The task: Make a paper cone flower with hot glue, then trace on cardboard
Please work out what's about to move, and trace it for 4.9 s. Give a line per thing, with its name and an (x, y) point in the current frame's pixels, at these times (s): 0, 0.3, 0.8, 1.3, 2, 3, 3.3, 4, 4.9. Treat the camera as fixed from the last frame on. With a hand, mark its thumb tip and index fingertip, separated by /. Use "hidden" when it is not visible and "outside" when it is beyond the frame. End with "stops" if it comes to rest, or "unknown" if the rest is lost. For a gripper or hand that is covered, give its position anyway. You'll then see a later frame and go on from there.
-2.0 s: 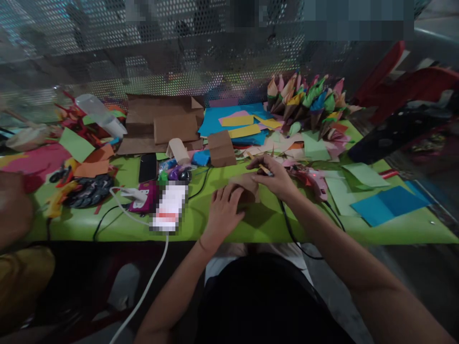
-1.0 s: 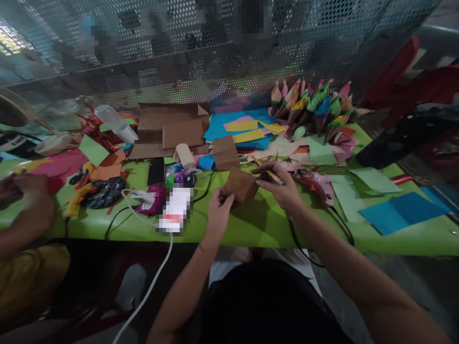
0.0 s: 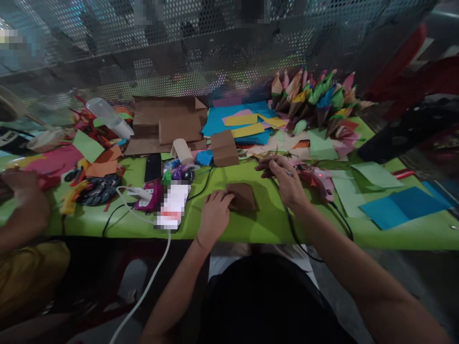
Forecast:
yellow pencil: (280, 168) (274, 167) (275, 184) (276, 184) (277, 187) (273, 184) (275, 184) (275, 191) (272, 183)
left hand: (223, 207)/(235, 197) (223, 210)/(236, 200) (236, 206)/(241, 194) stops
right hand: (269, 162)/(263, 165) (274, 160)/(260, 161) (261, 180)/(259, 183) (260, 184)/(262, 186) (262, 188)/(265, 193) (259, 183)/(260, 185) (258, 183)/(260, 186) (260, 198)/(263, 201) (257, 182)/(258, 184)

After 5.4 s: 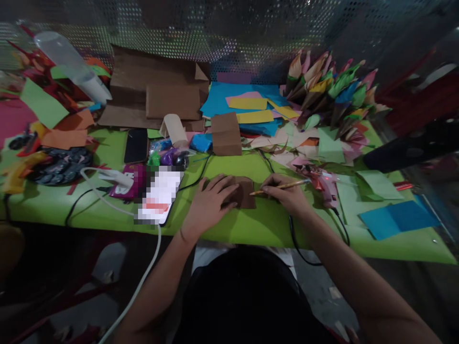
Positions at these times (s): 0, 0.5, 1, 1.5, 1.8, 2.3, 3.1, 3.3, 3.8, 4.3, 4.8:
yellow pencil: (280, 187) (278, 192) (274, 181) (276, 184) (278, 192) (276, 182) (275, 187) (276, 193) (273, 181) (271, 182) (274, 190)
right hand: (262, 188)/(264, 193) (261, 193)/(263, 197) (257, 178)/(257, 180) (259, 183)/(260, 187) (260, 196)/(262, 199) (259, 180)/(259, 182) (258, 187)/(259, 191) (259, 196)/(260, 199) (256, 180)/(258, 182) (254, 179)/(255, 181) (257, 192)/(259, 195)

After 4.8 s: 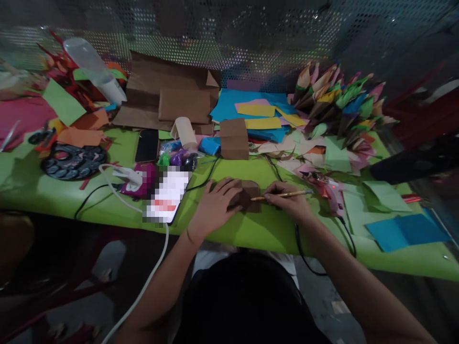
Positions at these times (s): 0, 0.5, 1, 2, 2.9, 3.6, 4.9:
yellow pencil: (281, 195) (280, 196) (277, 184) (277, 186) (280, 188) (275, 183) (272, 184)
right hand: (264, 196)/(265, 199) (263, 196)/(265, 199) (260, 182)/(261, 182) (260, 183)/(260, 185) (263, 188)/(265, 190) (258, 181)/(260, 183) (255, 184)/(259, 187)

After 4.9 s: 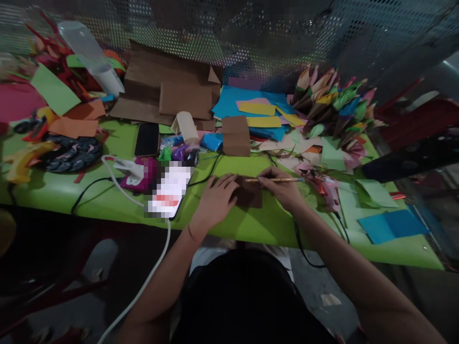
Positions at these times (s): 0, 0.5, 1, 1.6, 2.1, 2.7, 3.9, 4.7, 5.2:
yellow pencil: (274, 180) (274, 180) (273, 179) (274, 187) (275, 196) (272, 177) (270, 177) (270, 199) (269, 199)
left hand: (236, 196)/(239, 189) (238, 195)/(240, 190) (238, 196)/(240, 190) (235, 192)/(240, 190) (231, 192)/(241, 188) (234, 192)/(238, 188) (232, 192)/(236, 189) (230, 192)/(237, 190) (227, 216)/(236, 207)
right hand: (257, 180)/(261, 183) (255, 177)/(259, 180) (256, 177)/(259, 179) (256, 187)/(259, 190) (256, 196)/(259, 199) (256, 175)/(258, 179) (252, 174)/(255, 177) (250, 200)/(253, 204) (250, 202)/(252, 204)

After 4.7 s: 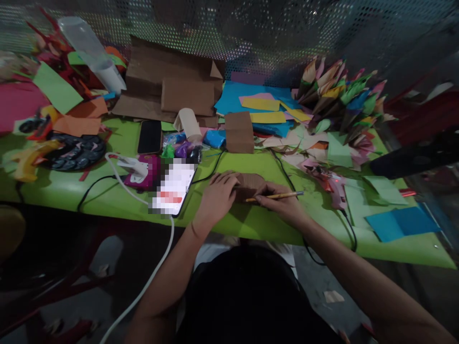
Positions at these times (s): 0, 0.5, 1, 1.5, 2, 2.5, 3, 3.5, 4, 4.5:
yellow pencil: (275, 196) (274, 196) (268, 174) (269, 181) (272, 198) (270, 175) (266, 175) (268, 195) (274, 198) (301, 173)
left hand: (233, 189)/(240, 187) (230, 213)/(239, 204) (227, 214)/(239, 204) (229, 214)/(239, 204) (231, 213)/(239, 205) (230, 213)/(239, 204) (230, 214)/(239, 205) (231, 213)/(238, 206) (229, 203)/(239, 195) (241, 203)/(244, 194)
right hand: (254, 197)/(257, 200) (254, 198)/(256, 201) (251, 172)/(254, 174) (251, 181)/(254, 183) (252, 200)/(254, 203) (252, 174)/(254, 176) (249, 175)/(252, 179) (250, 196)/(252, 198) (252, 199)/(255, 201) (281, 171)/(281, 171)

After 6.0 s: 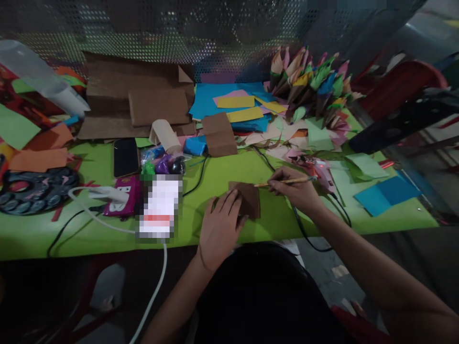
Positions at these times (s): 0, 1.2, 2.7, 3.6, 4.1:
yellow pencil: (285, 182) (258, 183) (258, 188) (290, 189) (258, 192)
left hand: (245, 214)/(242, 199) (243, 216)/(241, 198) (243, 222)/(242, 204) (244, 221)/(242, 203) (241, 224)/(241, 204)
right hand: (267, 182)/(272, 186) (245, 185)/(248, 188) (243, 191)/(246, 192) (272, 189)/(277, 192) (243, 195)/(246, 196)

